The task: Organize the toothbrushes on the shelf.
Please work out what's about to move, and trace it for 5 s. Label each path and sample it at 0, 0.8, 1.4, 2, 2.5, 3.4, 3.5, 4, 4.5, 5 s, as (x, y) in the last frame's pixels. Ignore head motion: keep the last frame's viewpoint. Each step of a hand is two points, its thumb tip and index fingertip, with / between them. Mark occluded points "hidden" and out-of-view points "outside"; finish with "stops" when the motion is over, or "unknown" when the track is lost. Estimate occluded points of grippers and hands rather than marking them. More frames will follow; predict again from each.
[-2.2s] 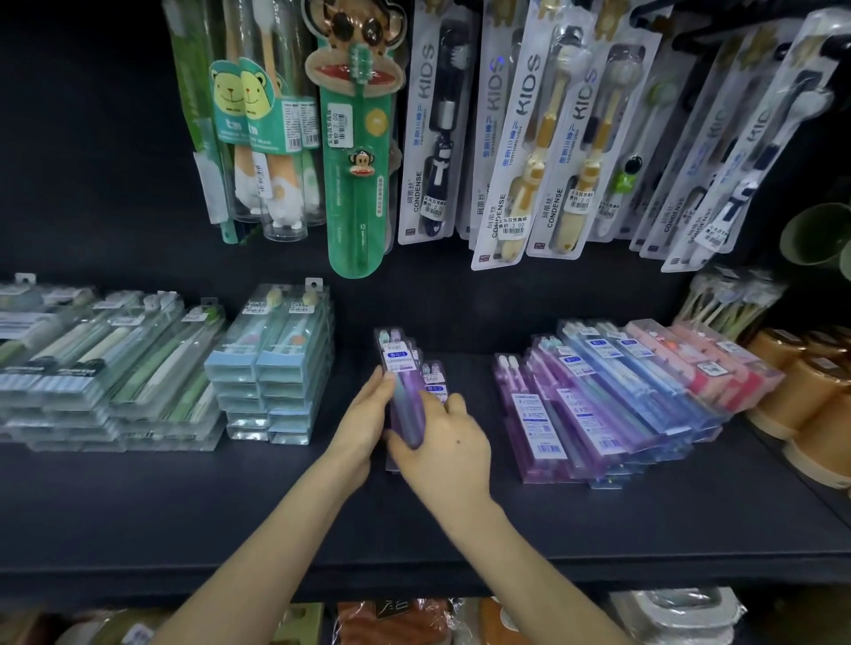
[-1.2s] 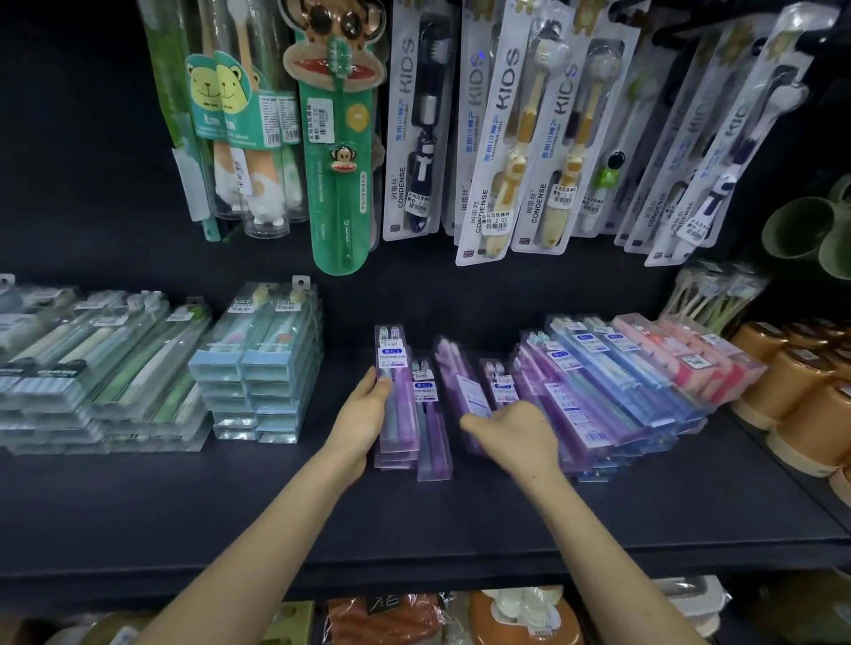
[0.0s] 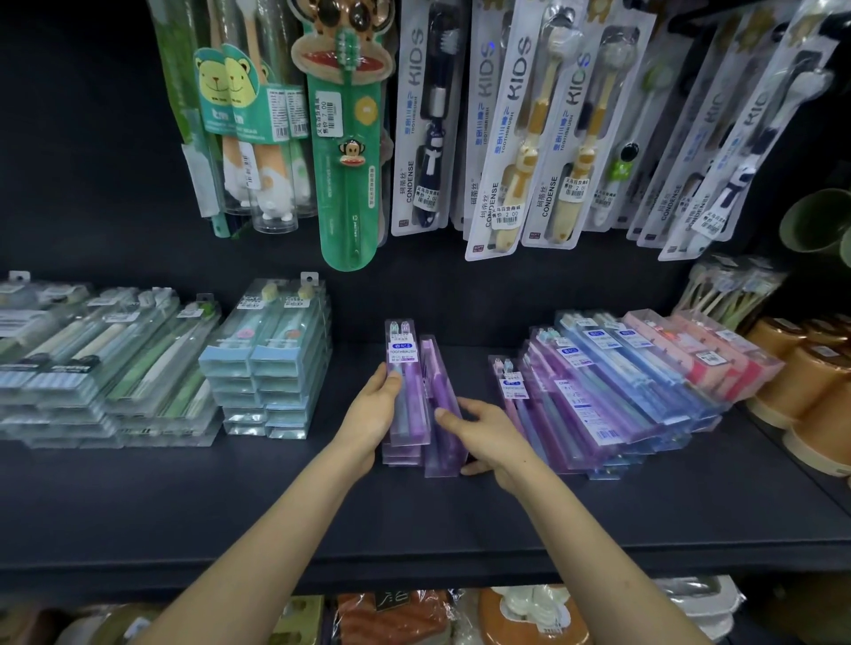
purple toothbrush pack with long white label: (443, 402) (437, 404) (437, 404) (437, 404) (437, 404) (380, 376) (380, 377) (380, 379) (378, 364) (376, 374)
purple toothbrush pack: (590, 382) (590, 382) (584, 374) (423, 351) (403, 374) (345, 349) (345, 349) (346, 349) (343, 347) (344, 342)
stack of purple toothbrush packs: (404, 452) (404, 452) (404, 452) (404, 452) (404, 452) (350, 412) stops
left hand: (399, 371)/(393, 363) (399, 371)/(392, 362) (399, 373)/(386, 360) (380, 357)/(420, 365) (386, 368)/(389, 364) (325, 361)/(365, 373) (318, 371)/(362, 383) (321, 426)/(318, 395) (321, 396)/(318, 362) (316, 440)/(312, 400)
right hand: (433, 407)/(443, 394) (524, 402)/(521, 386) (594, 401)/(610, 388) (409, 376)/(430, 350) (455, 397)/(470, 386) (385, 398)/(368, 382) (386, 397)/(373, 379) (359, 416)/(381, 358) (345, 407)/(357, 349) (346, 431)/(370, 362)

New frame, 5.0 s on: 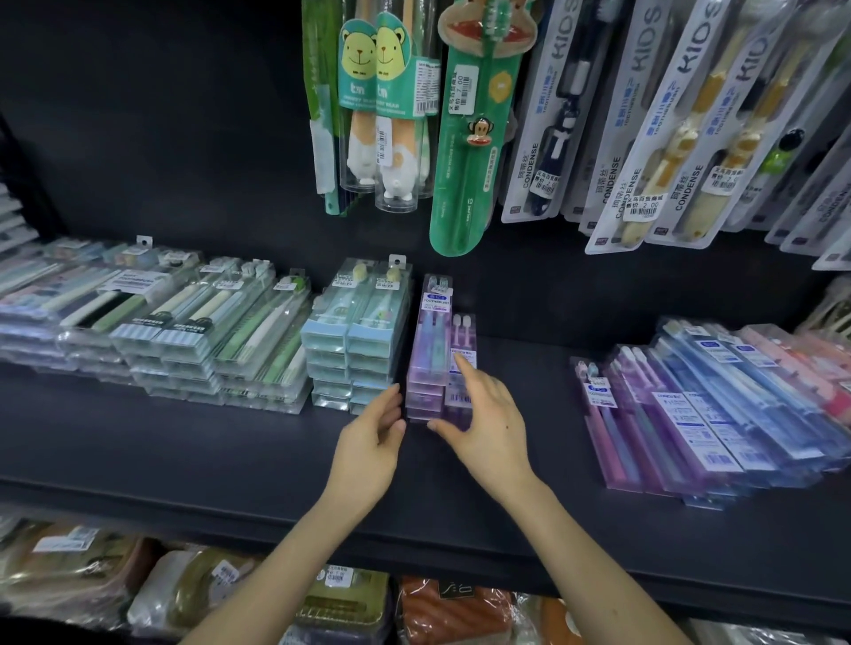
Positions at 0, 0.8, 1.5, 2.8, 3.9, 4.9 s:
stack of purple toothbrush packs: (427, 399) (428, 397) (444, 402) stops
bunch of purple toothbrush packs: (675, 420) (675, 420) (675, 420) (675, 420) (653, 426) (589, 439)
purple toothbrush pack: hidden hidden hidden (630, 422) (605, 421) (556, 438)
left hand: (398, 422)/(395, 383) (409, 424)/(404, 376) (411, 425)/(410, 374) (616, 414)/(597, 403) (604, 437)/(601, 435) (545, 448)/(548, 427)
right hand: (427, 417)/(456, 351) (440, 416)/(468, 357) (456, 423)/(470, 369) (648, 442)/(640, 454) (662, 467)/(663, 469) (573, 460)/(600, 440)

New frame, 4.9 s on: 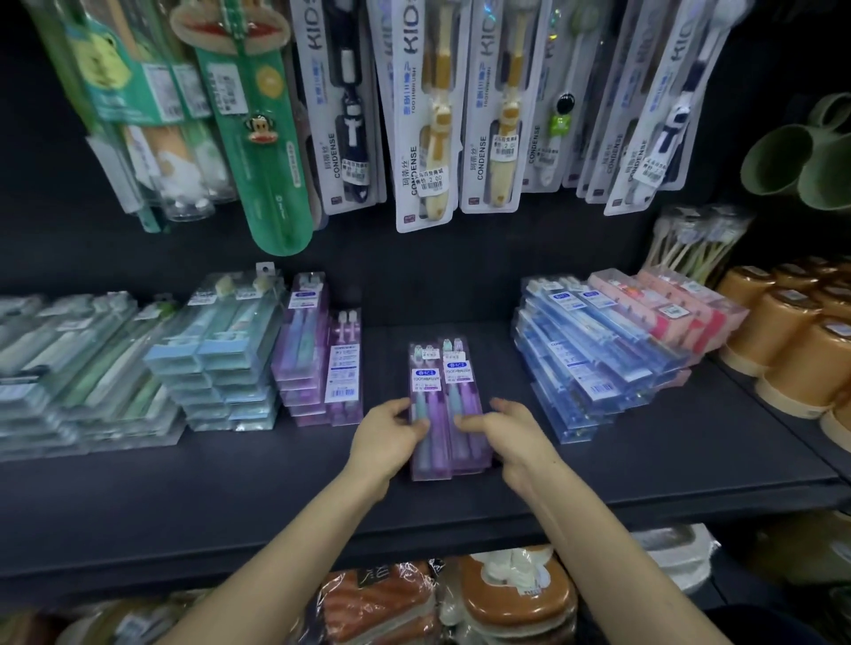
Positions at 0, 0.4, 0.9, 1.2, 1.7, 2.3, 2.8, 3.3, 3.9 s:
bunch of purple toothbrush packs: (464, 403) (459, 412) (472, 367) (364, 330) (340, 337) (329, 343) (329, 343) hidden hidden
purple toothbrush pack: (428, 410) (421, 411) (404, 422) (404, 422) (404, 422) (405, 408) (366, 342) (324, 328) (333, 328)
purple pack with pink and blue toothbrushes: (413, 439) (413, 439) (413, 439) (413, 439) (413, 439) (413, 439) (413, 439) (413, 439) (409, 395)
left hand: (425, 421)/(429, 401) (423, 415)/(415, 397) (355, 404)/(354, 379) (295, 386)/(285, 348) (299, 387)/(292, 348) (299, 392)/(292, 352) (282, 392)/(278, 354) (310, 385)/(294, 345) (337, 383)/(317, 343)
right hand: (452, 426)/(484, 402) (452, 425)/(453, 422) (473, 382)/(470, 371) (365, 346)/(366, 338) (345, 348)/(366, 354) (385, 414)/(427, 370) (368, 349)/(383, 327) (359, 331)/(346, 347) (396, 422)/(415, 405)

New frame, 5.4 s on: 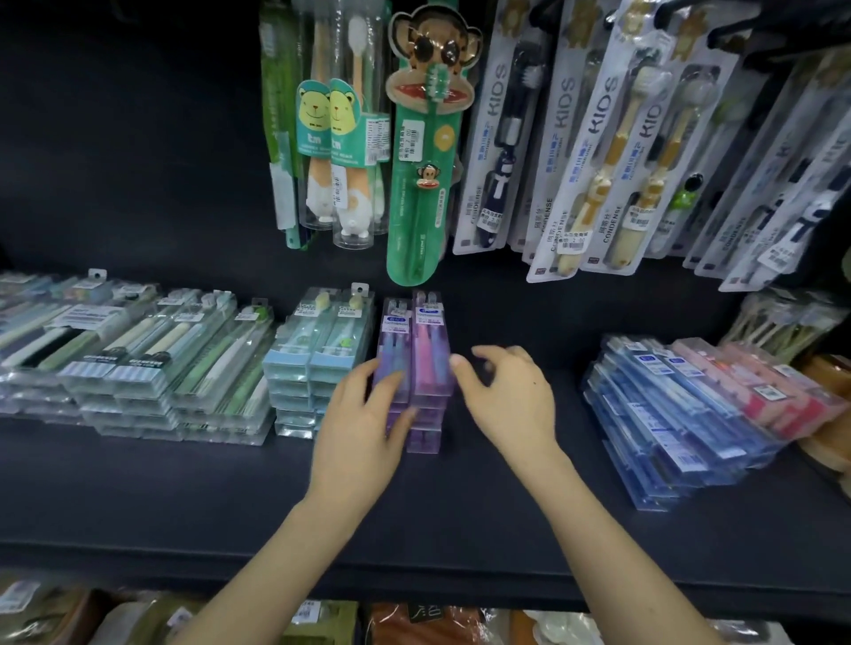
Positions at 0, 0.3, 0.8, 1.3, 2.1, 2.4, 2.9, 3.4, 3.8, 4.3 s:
stack of blue toothbrush packs: (672, 418) (672, 418) (674, 420) (666, 419) (554, 406) (538, 395) (522, 389) stops
left hand: (406, 417)/(394, 381) (503, 463)/(500, 436) (648, 407)/(611, 395) (660, 391)/(633, 385) (546, 382)/(553, 377) (516, 373)/(546, 381) (510, 466)/(490, 385) (522, 440)/(488, 377) (513, 446)/(486, 378) (526, 381)/(490, 351)
right hand: (456, 353)/(474, 341) (668, 465)/(692, 457) (726, 430)/(756, 421) (734, 426)/(705, 431) (589, 404)/(553, 399) (580, 380)/(556, 371) (533, 461)/(558, 385) (531, 440)/(562, 378) (530, 429)/(558, 372) (562, 383)/(560, 358)

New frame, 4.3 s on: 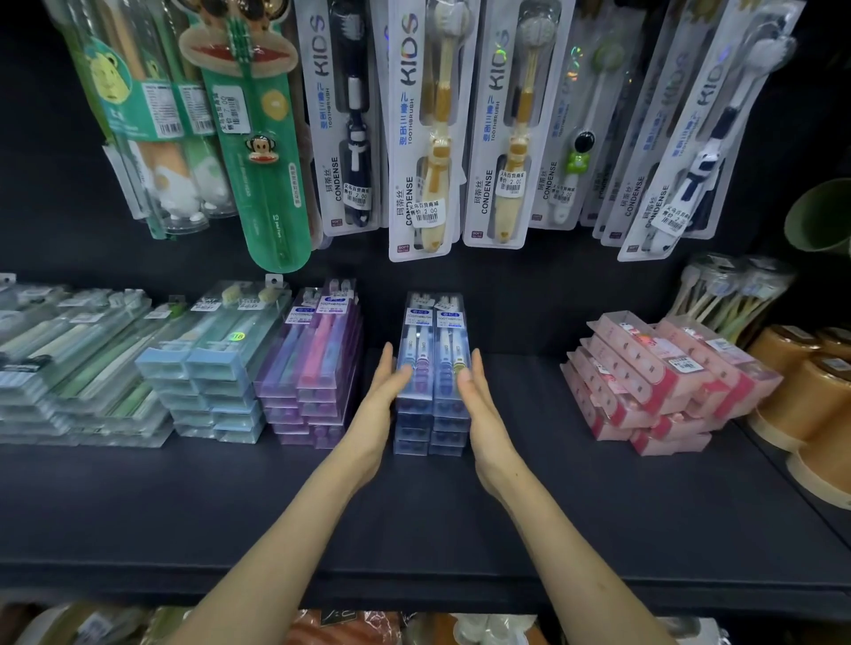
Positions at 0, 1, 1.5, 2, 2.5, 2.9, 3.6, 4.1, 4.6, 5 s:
stack of blue toothbrush packs: (432, 374) (416, 373) (409, 371) stops
stack of pink toothbrush boxes: (665, 383) (665, 383) (665, 383) (670, 386) (602, 392) (575, 399) (547, 390) (545, 387) (550, 386) (558, 388)
pink toothbrush box: hidden hidden hidden (688, 373) (601, 372) (572, 379) (544, 367) (542, 364) (548, 363) (559, 389)
left hand: (422, 368)/(398, 338) (399, 371)/(376, 347) (566, 388)/(551, 360) (648, 337)/(603, 346) (557, 343)/(580, 367) (542, 414)/(526, 381) (506, 416)/(487, 379) (540, 444)/(488, 382) (543, 362)/(507, 322) (533, 366)/(502, 328)
right hand: (458, 368)/(473, 343) (462, 375)/(472, 347) (730, 441)/(746, 433) (790, 369)/(724, 363) (660, 386)/(639, 366) (562, 462)/(606, 385) (536, 433)/(584, 375) (540, 445)/(579, 386) (550, 405)/(562, 370) (552, 430)/(577, 410)

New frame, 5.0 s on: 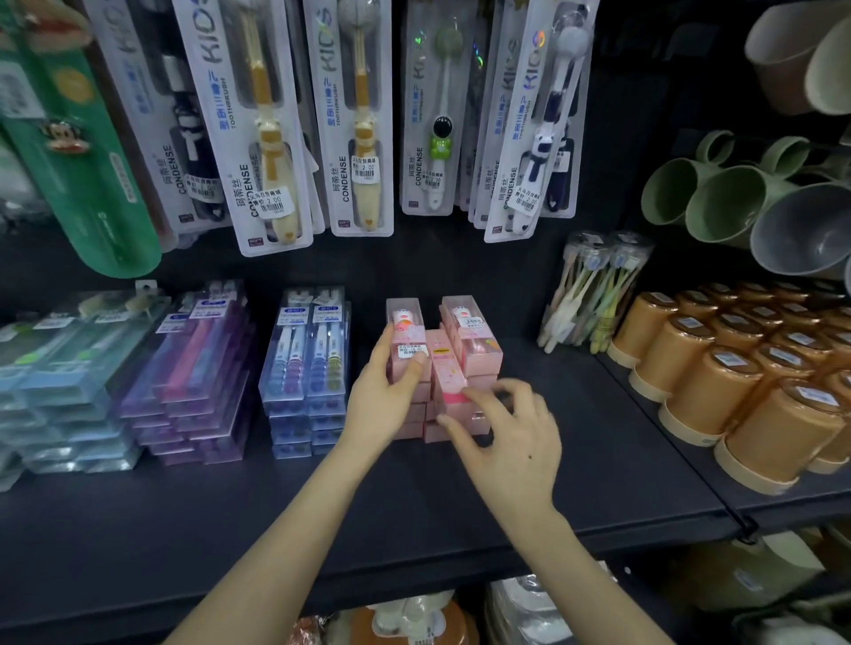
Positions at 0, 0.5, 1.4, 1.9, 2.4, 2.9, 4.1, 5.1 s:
pink toothbrush box: (447, 371) (447, 378) (458, 356) (456, 382) (448, 371) (446, 363) (443, 358) (439, 357)
left hand: (422, 352)/(393, 317) (420, 352)/(392, 317) (414, 351)/(392, 317) (415, 350)/(394, 317) (415, 349)/(390, 317) (410, 345)/(396, 313) (439, 399)/(398, 324) (432, 431)/(383, 374)
right hand: (441, 412)/(465, 389) (460, 386)/(460, 402) (489, 382)/(485, 400) (480, 403)/(439, 427) (460, 388)/(462, 425) (449, 397)/(502, 328) (468, 378)/(472, 332) (436, 426)/(486, 360)

